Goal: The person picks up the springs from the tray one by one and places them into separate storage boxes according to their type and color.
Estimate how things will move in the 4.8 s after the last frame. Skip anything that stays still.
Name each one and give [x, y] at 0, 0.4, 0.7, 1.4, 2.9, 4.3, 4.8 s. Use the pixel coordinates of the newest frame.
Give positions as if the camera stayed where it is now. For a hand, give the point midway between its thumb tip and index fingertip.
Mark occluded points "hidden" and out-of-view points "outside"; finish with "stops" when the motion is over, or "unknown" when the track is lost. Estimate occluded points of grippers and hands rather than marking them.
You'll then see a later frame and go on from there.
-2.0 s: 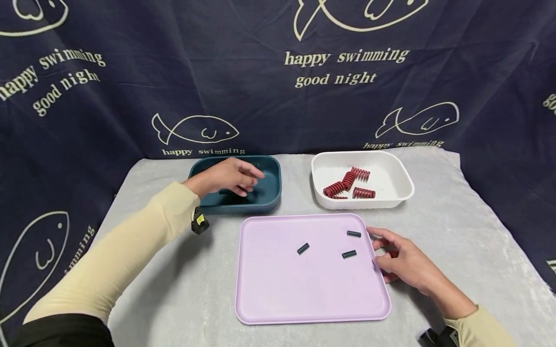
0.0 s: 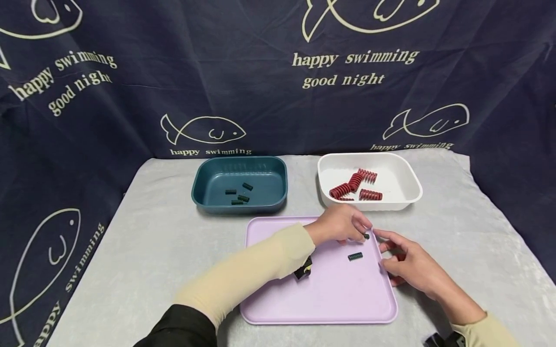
small dark green spring: [364, 235] [361, 236] [360, 237] [352, 233] [266, 178] [232, 183] hidden
left hand: [372, 236] [369, 235] [368, 233] [361, 231] [272, 180] [240, 185] [241, 180]

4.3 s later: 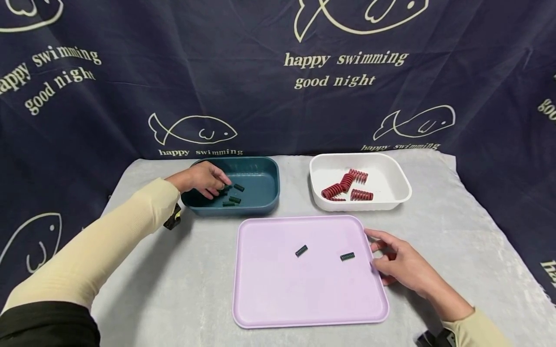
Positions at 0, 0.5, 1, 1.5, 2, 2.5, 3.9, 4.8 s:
small dark green spring: [301, 251] [301, 251] [301, 251] [301, 251] [301, 251] [301, 251] [295, 236] [253, 184]
left hand: [231, 186] [232, 181] [257, 176] [281, 197] [300, 232] [309, 249] [298, 233] [259, 184]

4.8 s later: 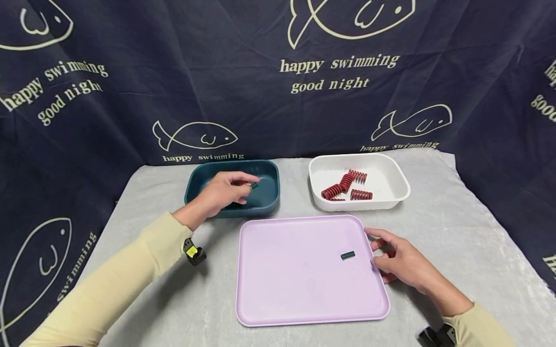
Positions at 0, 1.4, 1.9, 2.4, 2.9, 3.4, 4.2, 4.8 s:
small dark green spring: [253, 186] [230, 186] [224, 189] stops
left hand: [259, 186] [233, 184] [231, 190] [231, 187] [261, 175] [296, 191] [336, 239] [351, 252]

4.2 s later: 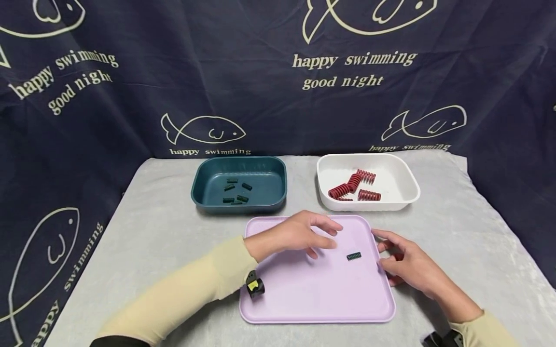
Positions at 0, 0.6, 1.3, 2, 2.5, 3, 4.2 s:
small dark green spring: [354, 256] [354, 256] [355, 256] [348, 249] [331, 226] [296, 189] [254, 172]
left hand: [344, 240] [360, 253] [362, 254] [353, 247] [336, 223] [305, 187] [260, 174]

